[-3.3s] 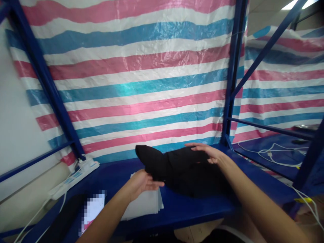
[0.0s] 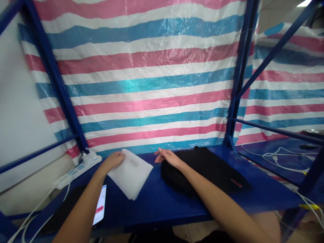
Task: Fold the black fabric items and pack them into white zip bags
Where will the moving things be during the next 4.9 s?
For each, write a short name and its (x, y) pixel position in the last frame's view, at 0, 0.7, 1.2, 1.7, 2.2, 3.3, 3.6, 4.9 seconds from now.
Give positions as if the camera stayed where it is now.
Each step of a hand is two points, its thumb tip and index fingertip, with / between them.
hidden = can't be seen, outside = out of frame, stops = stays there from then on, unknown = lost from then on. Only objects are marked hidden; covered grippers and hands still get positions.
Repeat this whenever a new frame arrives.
pile of black socks: (202, 171) (202, 171) (202, 171) (187, 160) (189, 155) (182, 151) (183, 145) (183, 145)
stack of white zip bags: (131, 173) (139, 177) (138, 174) stops
left hand: (124, 156)/(123, 157) (155, 171)/(150, 163) (153, 170)/(145, 162) (152, 172)/(147, 164) (153, 170)/(147, 163) (153, 169)/(150, 160) (154, 167)/(148, 158) (165, 156)/(169, 152)
right hand: (159, 149)/(154, 156) (167, 161)/(174, 160) (167, 151)/(172, 154) (157, 167)/(160, 156) (161, 166)/(162, 154) (161, 167)/(161, 155) (162, 165)/(161, 155) (173, 158)/(170, 156)

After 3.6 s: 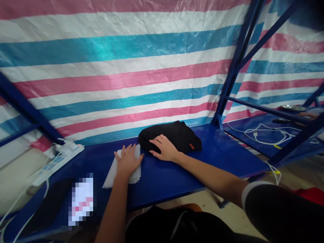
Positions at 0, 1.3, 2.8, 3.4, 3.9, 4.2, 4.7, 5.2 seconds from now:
black sock with orange logo: hidden hidden hidden hidden (169, 139) (172, 132) (180, 174) (188, 175)
left hand: (142, 153)/(135, 144) (153, 143)/(157, 138) (158, 148)/(162, 143) (156, 148)/(161, 142) (153, 154)/(158, 152) (152, 141)/(156, 139) (163, 211)/(177, 200) (164, 202)/(170, 186)
right hand: (150, 152)/(148, 142) (161, 143)/(158, 141) (160, 142)/(161, 143) (160, 144)/(159, 137) (194, 150)/(190, 149) (195, 139)/(193, 138) (231, 187)/(228, 188) (230, 159)/(225, 158)

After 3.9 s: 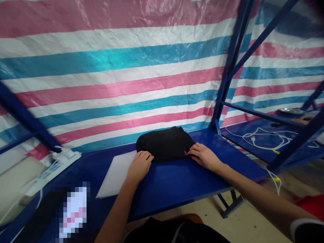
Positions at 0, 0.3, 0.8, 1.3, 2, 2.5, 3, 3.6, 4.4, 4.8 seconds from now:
black sock with orange logo: (166, 146) (168, 139) (176, 182) (183, 184) (179, 174) (176, 175) (174, 176) (175, 179) (176, 189) (172, 182)
left hand: (150, 161)/(155, 159) (148, 148)/(152, 146) (158, 223)/(173, 211) (158, 214)/(163, 196) (157, 168)/(160, 165) (166, 183)/(164, 175) (164, 187)/(167, 171) (173, 194)/(171, 175) (154, 214)/(165, 192) (159, 210)/(153, 183)
right hand: (192, 157)/(187, 156) (192, 146)/(189, 145) (228, 197)/(226, 197) (225, 167)/(221, 166) (193, 153)/(191, 153) (188, 162)/(184, 159) (184, 172)/(179, 162) (185, 182)/(181, 163) (187, 213)/(168, 185) (181, 171)/(170, 164)

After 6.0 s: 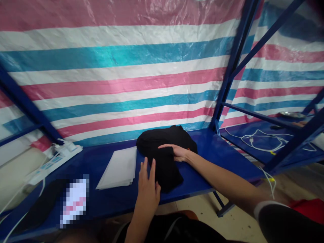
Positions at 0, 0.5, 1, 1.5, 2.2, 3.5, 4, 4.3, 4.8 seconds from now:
black sock with orange logo: (165, 167) (165, 170) (164, 172) (165, 176) (166, 169) (158, 151) (158, 152) (159, 152) (158, 146)
white zip bag: hidden hidden hidden hidden hidden (120, 164) (120, 164) (122, 159) (139, 141)
left hand: (154, 182)/(155, 161) (157, 187)/(169, 169) (171, 203)/(169, 179) (164, 197)/(171, 187) (161, 165)/(163, 160) (132, 160)/(130, 161) (135, 161)/(129, 163) (129, 163)/(128, 165) (142, 146)/(144, 147)
right hand: (163, 152)/(159, 148) (174, 161)/(161, 160) (181, 205)/(167, 181) (180, 196)/(168, 187) (170, 164)/(169, 168) (161, 149)/(160, 149) (163, 150)/(162, 149) (164, 150)/(162, 149) (163, 145)/(161, 143)

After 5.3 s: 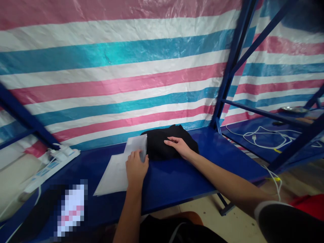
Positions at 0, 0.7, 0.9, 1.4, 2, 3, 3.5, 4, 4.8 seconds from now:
black sock with orange logo: (160, 146) (158, 148) (159, 152) (162, 151) (163, 152) (160, 154) (156, 154) (156, 162) (154, 159)
white zip bag: (136, 148) (134, 148) (139, 145) (144, 144) (150, 147) (151, 158) (150, 160) (154, 162) (153, 162)
left hand: (145, 155)/(142, 151) (137, 156)/(141, 149) (140, 155)/(143, 146) (151, 157)/(156, 145) (153, 160)/(156, 148) (155, 161)/(156, 148) (156, 161)/(153, 147) (152, 161)/(157, 157) (155, 164)/(156, 153)
right hand: (165, 142)/(164, 140) (164, 145)/(162, 144) (163, 148)/(161, 149) (163, 143)/(166, 144) (165, 140)/(163, 148) (162, 159)/(160, 150) (158, 158)/(155, 150) (163, 159)/(160, 158) (163, 157)/(162, 157)

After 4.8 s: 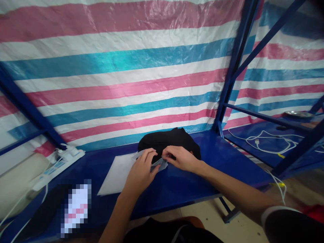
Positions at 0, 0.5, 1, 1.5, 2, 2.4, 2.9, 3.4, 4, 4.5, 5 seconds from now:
black sock with orange logo: (157, 160) (155, 164) (154, 166) (156, 165) (158, 165) hidden hidden hidden hidden (156, 166) (143, 160)
white zip bag: (156, 163) (157, 166) (155, 167) (160, 165) (158, 167) (158, 168) (158, 169) (159, 169) (159, 169) (156, 166) (144, 159)
left hand: (158, 165)/(159, 154) (157, 161)/(162, 160) (155, 157)/(159, 158) (158, 160)/(159, 162) (150, 165)/(150, 161) (152, 165)/(154, 164) (154, 165)/(154, 167) (154, 165)/(155, 166) (154, 166)/(155, 165) (138, 166)/(141, 164) (126, 155)/(127, 155)
right hand: (165, 159)/(164, 159) (162, 159)/(165, 158) (163, 161)/(164, 158) (166, 159)/(170, 158) (167, 161)/(165, 154) (160, 162)/(158, 163) (159, 164)/(158, 166) (160, 165)/(157, 167) (159, 165)/(157, 167) (162, 161)/(160, 163) (168, 152)/(164, 146)

